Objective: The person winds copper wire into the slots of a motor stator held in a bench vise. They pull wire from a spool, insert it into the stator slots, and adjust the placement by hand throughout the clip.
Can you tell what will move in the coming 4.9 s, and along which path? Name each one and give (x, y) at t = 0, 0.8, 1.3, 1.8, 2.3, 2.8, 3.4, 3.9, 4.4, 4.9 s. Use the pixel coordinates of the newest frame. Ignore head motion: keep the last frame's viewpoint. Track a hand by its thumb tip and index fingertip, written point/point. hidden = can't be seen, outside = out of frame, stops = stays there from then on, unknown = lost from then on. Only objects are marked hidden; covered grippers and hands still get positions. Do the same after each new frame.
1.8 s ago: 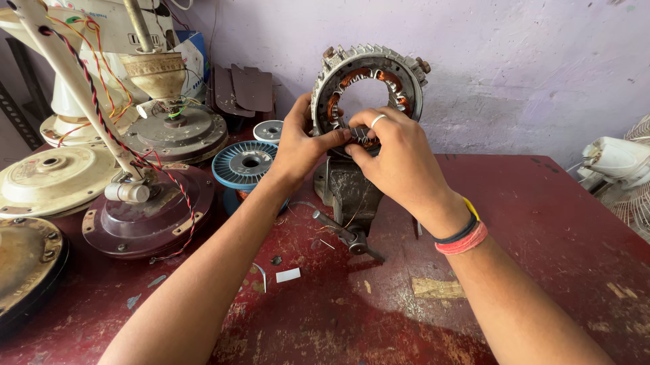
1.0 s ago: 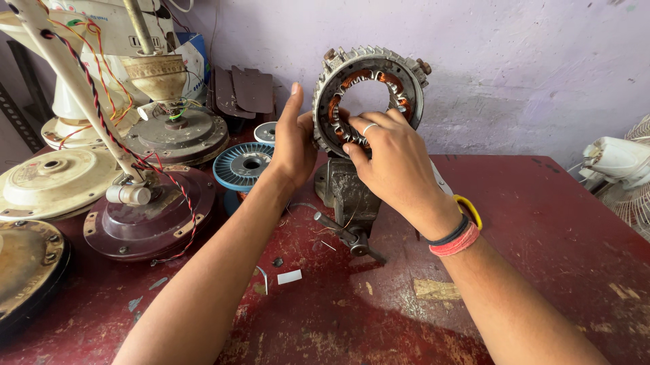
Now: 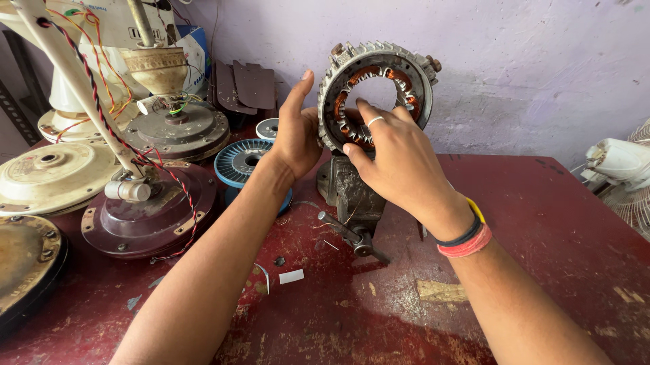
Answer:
thin copper winding wire: (352, 213) (376, 147) (369, 144) (369, 142) (370, 143) stops
left hand: (303, 74)/(358, 112) (298, 74)/(354, 121) (277, 70)/(355, 123) (312, 106)/(351, 117) (367, 142)/(351, 113) (367, 142)/(349, 111) stops
right hand: (348, 148)/(361, 105) (396, 155)/(386, 139) (375, 145)/(375, 140) (374, 141)/(376, 141) (378, 148)/(376, 145) (384, 128)/(378, 115) (406, 128)/(422, 84) (377, 145)/(387, 104) (379, 149)/(386, 106) (400, 161)/(395, 137)

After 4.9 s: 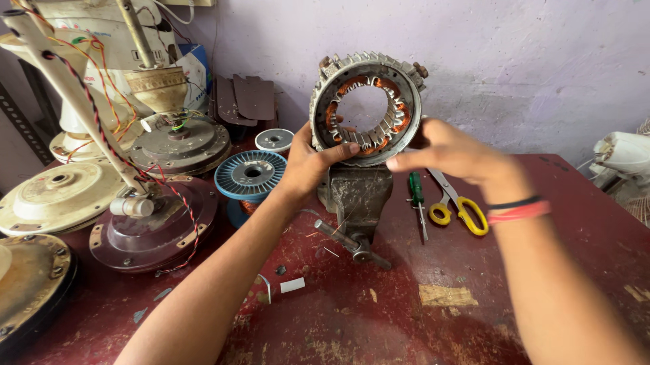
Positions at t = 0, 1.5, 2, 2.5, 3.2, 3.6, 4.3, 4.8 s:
thin copper winding wire: (366, 152) (365, 213) (368, 202) (370, 211) (370, 209) (371, 213) (371, 207) (364, 208)
left hand: (354, 149)/(342, 120) (353, 145)/(338, 108) (350, 143)/(341, 120) (341, 134)/(345, 113) (304, 92)/(350, 118) (305, 98)/(350, 121) (325, 158)/(342, 132) (348, 157)/(350, 140)
right hand: (392, 167)/(388, 143) (371, 136)/(368, 126) (362, 150)/(358, 136) (357, 153)/(356, 142) (355, 152)/(355, 137) (355, 153)/(355, 136) (356, 153)/(365, 129) (358, 159)/(368, 135)

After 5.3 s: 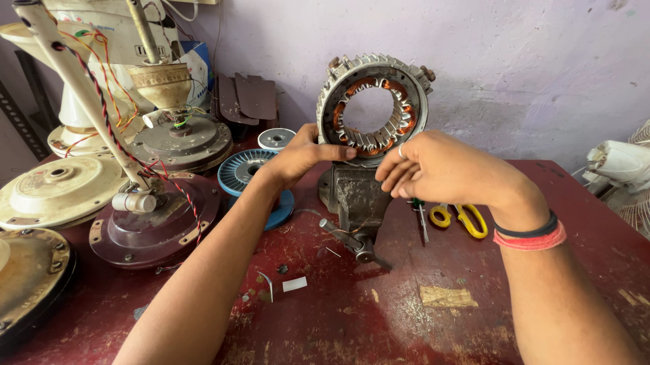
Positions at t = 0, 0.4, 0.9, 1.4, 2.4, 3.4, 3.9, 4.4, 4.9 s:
thin copper winding wire: (372, 165) (364, 167) (366, 165) (367, 170) (401, 158) (391, 181) (390, 183) (386, 180) (387, 178)
left hand: (351, 156)/(353, 139) (350, 157)/(355, 132) (352, 153)/(345, 107) (352, 154)/(351, 128) (362, 151)/(345, 113) (361, 149)/(342, 111) (357, 150)/(343, 113) (358, 149)/(345, 120) (362, 148)/(345, 113)
right hand: (398, 191)/(377, 179) (379, 175)/(376, 166) (381, 169)/(380, 163) (380, 181)/(378, 177) (449, 97)/(454, 82) (377, 150)/(383, 113) stops

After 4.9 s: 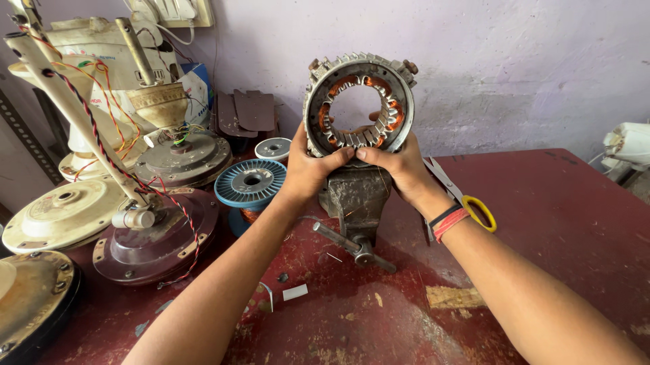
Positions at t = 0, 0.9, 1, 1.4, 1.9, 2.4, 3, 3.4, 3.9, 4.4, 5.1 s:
thin copper winding wire: (381, 178) (357, 159) (355, 155) hidden hidden hidden hidden hidden hidden hidden hidden
small folded white insulation strip: hidden hidden hidden (237, 248) hidden hidden (225, 243) (416, 85) (396, 174) (385, 228) (385, 228)
left hand: (352, 151)/(333, 117) (350, 153)/(336, 128) (347, 145)/(340, 123) (186, 69)/(184, 71) (127, 63)/(129, 85) (147, 62)/(146, 81) (164, 66)/(165, 58) (265, 89)/(245, 51) (348, 152)/(333, 107) (351, 151)/(336, 111) (341, 139)/(337, 120)
right hand: (363, 154)/(371, 119) (365, 154)/(367, 130) (364, 154)/(368, 128) (395, 109)/(406, 93) (223, 251)/(226, 246) (237, 254)/(238, 245) (236, 246)/(226, 239) (427, 89)/(413, 76) (400, 197)/(403, 200) (410, 141)/(396, 143) (367, 149)/(375, 112)

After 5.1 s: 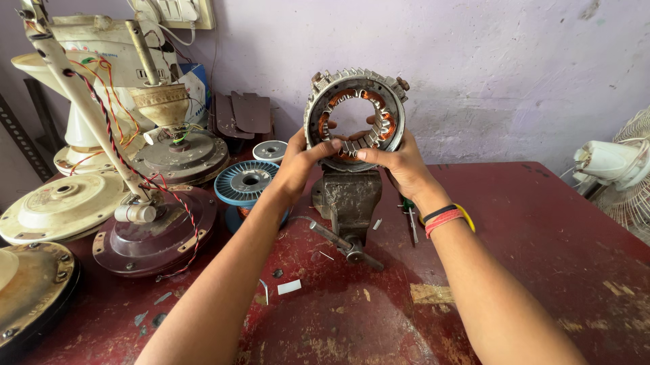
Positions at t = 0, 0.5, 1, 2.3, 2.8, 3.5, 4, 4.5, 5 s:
thin copper winding wire: hidden hidden (351, 172) (358, 163) (345, 157) (341, 150) (345, 151) (340, 149) hidden
left hand: (338, 145)/(334, 126) (278, 81)/(281, 72) (327, 174)/(361, 159) (352, 168)/(343, 160) (333, 156)/(328, 153) (313, 140)/(298, 133) (284, 104)/(328, 126) (297, 115)/(340, 134) (292, 113)/(340, 134)
right hand: (361, 154)/(369, 121) (398, 177)/(410, 173) (361, 222)/(350, 206) (377, 142)/(350, 140) (354, 148)/(356, 140) (370, 134)/(363, 126) (359, 139)/(349, 122) (352, 141)/(342, 125) (321, 202)/(315, 185)

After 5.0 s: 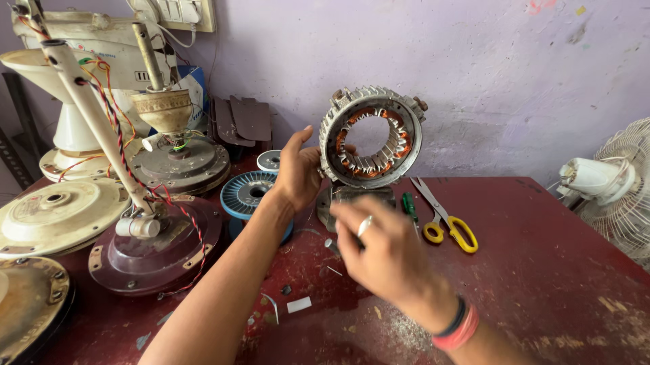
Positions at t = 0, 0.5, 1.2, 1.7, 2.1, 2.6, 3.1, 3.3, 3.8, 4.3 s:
thin copper winding wire: hidden hidden hidden hidden (342, 200) (347, 198) (353, 195) (350, 198) (356, 188) hidden
left hand: (307, 126)/(353, 148) (297, 124)/(349, 150) (295, 123)/(351, 152) (293, 124)/(352, 152) (296, 123)/(353, 152) (300, 135)/(350, 156) (304, 146)/(345, 151) (311, 172)/(345, 155) (338, 176)/(349, 158) (308, 138)/(349, 148)
right hand: (344, 220)/(339, 204) (333, 205)/(333, 180) (328, 209)/(329, 187) (329, 211)/(330, 197) (351, 206)/(353, 197) (365, 213)/(369, 197) (366, 206)/(369, 194) (371, 204)/(373, 192) (374, 207)/(372, 190) (359, 199)/(345, 193)

